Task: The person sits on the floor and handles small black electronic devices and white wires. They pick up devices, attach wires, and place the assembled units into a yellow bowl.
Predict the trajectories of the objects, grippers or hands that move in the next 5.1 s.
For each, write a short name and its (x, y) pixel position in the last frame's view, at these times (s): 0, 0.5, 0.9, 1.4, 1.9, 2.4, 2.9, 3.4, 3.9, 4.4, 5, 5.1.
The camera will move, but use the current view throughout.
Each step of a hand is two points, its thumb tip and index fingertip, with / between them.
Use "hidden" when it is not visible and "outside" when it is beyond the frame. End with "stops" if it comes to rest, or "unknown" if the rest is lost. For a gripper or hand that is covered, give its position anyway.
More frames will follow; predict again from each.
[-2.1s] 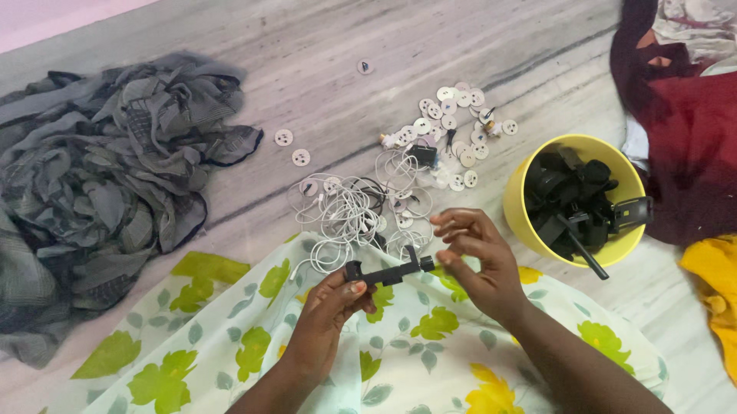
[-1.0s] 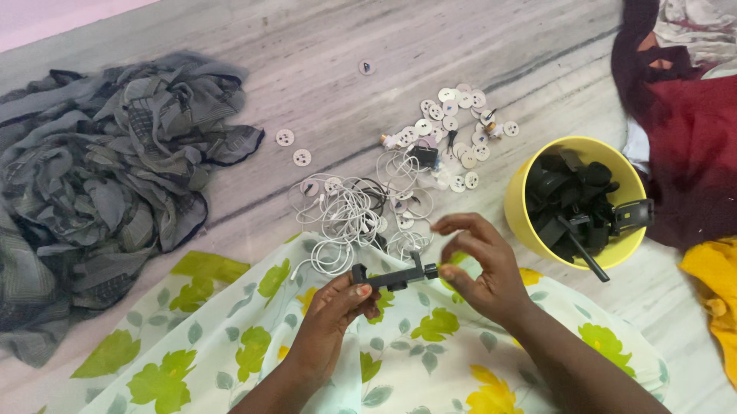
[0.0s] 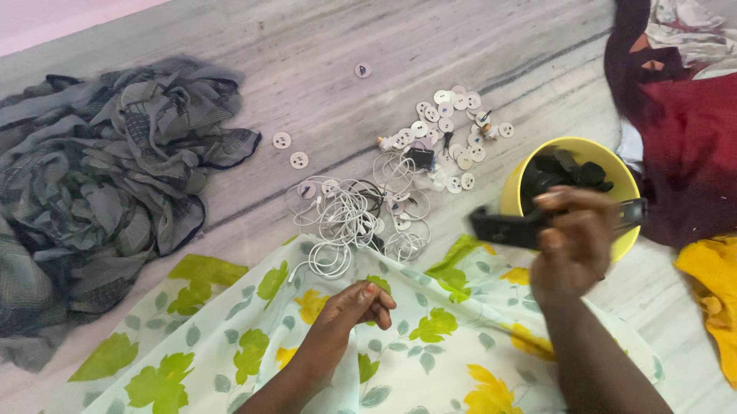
small clear plastic bag: (434, 179) (434, 179) (434, 179) (434, 179) (434, 179) (434, 179) (443, 195) (393, 288) (388, 298) (389, 296) (680, 131) (660, 155)
left hand: (367, 292)/(387, 312) (375, 305)/(382, 315) (385, 330)/(379, 322) (363, 357)/(363, 322) (363, 358)/(360, 325) (364, 357)/(362, 322) (382, 349)/(377, 314) (390, 303)/(387, 300) (392, 306)/(390, 300) (387, 310)/(384, 307) (366, 299)/(363, 298) (364, 298)/(363, 296)
right hand: (540, 230)/(546, 231) (494, 212)/(506, 209) (426, 294)/(415, 264) (430, 284)/(421, 255) (428, 275)/(421, 256) (448, 220)/(453, 197) (463, 199)/(456, 193) (424, 279)/(420, 274) (406, 304)/(405, 293) (417, 297)/(419, 289) (692, 155)/(704, 149) (717, 154)/(736, 140)

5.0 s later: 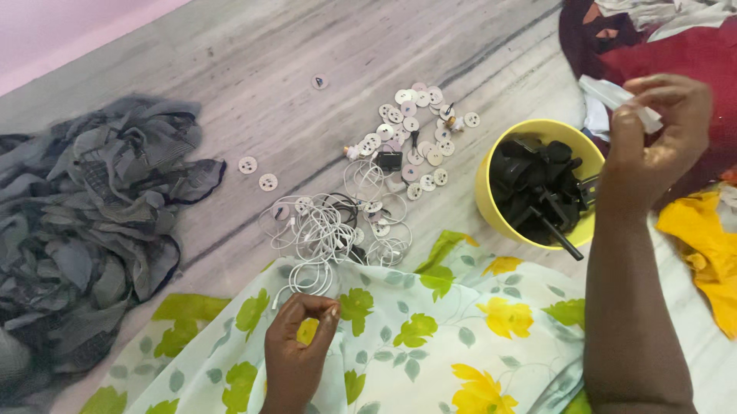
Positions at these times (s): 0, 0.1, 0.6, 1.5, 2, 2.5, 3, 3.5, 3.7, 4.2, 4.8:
small clear plastic bag: (616, 100) (604, 125) (565, 160) stops
white disc with dark mark: (319, 82) (319, 82) (319, 82) (319, 82) (319, 82) (319, 82) (319, 82) (319, 82) (319, 82) (317, 74) (342, 133)
pile of white discs: (417, 128) (417, 128) (417, 128) (415, 126) (418, 118) (414, 117) (390, 137) (392, 158) (386, 161) (376, 167) (376, 167)
right hand: (623, 123)/(632, 116) (649, 119)/(664, 103) (609, 106)/(636, 88) (420, 183)/(432, 154) (447, 114)/(474, 103) (437, 99)/(462, 89) (386, 138)/(386, 114) (431, 156)/(448, 146) (408, 154)/(420, 153) (334, 106)/(327, 77) (256, 172)/(251, 158)

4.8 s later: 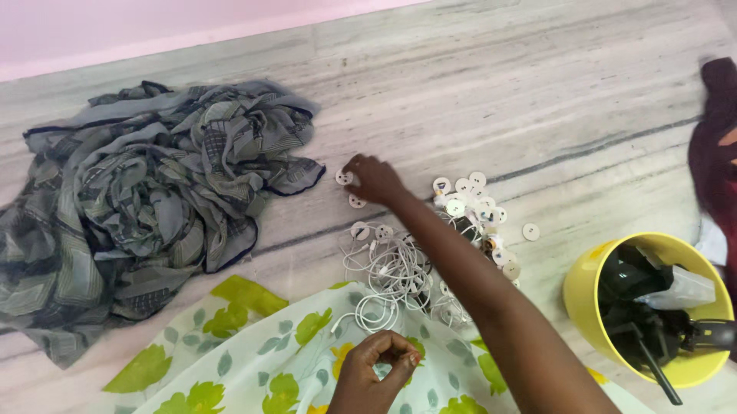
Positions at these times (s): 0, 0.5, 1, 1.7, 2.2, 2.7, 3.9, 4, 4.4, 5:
large tangle of white earphones: (389, 270) (389, 270) (417, 267) (736, 184) (594, 213) stops
small coil of white wire: (451, 308) (451, 308) (451, 308) (451, 308) (471, 292) (588, 249) hidden hidden hidden hidden
bundle of black and white cables: (427, 257) (427, 257) (427, 257) (427, 257) (427, 257) (427, 257) (527, 209) (556, 208) (555, 202) (575, 182)
crumpled white plastic scrap: hidden hidden hidden hidden hidden hidden hidden hidden (525, 242) (522, 224)
left hand: (414, 357)/(411, 357) (427, 367)/(424, 367) (434, 381)/(431, 377) (400, 398)/(402, 367) (400, 396)/(404, 364) (403, 400)/(405, 369) (400, 392)/(403, 364) stops
right hand: (347, 188)/(347, 174) (387, 224)/(387, 206) (433, 252)/(412, 216) outside (483, 308)/(461, 253) (613, 236)/(579, 204) (540, 180)/(531, 168) (565, 174)/(552, 163) (565, 184)/(556, 173) (540, 218)/(534, 214)

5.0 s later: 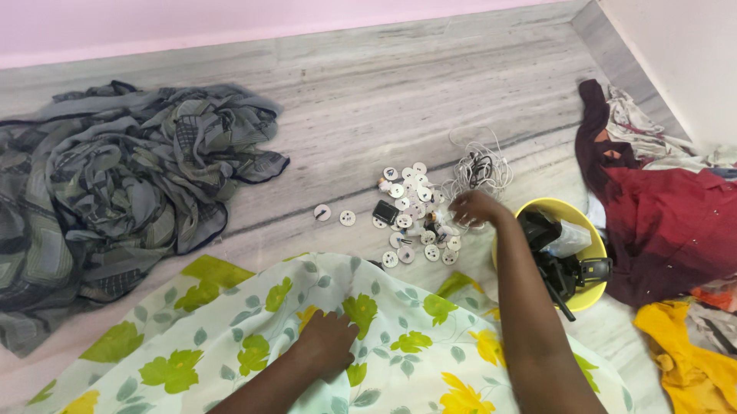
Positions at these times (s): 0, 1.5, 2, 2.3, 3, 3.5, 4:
crumpled white plastic scrap: (446, 216) outside hidden hidden hidden hidden hidden
small coiled black cable: hidden (372, 272) (372, 272) (377, 262) (388, 239) (395, 225) (434, 221)
right hand: (458, 208)/(454, 206) outside (400, 233)/(400, 233) (375, 285)/(384, 284) (351, 292)/(343, 276) (399, 220)/(394, 209) (345, 295)/(339, 286)

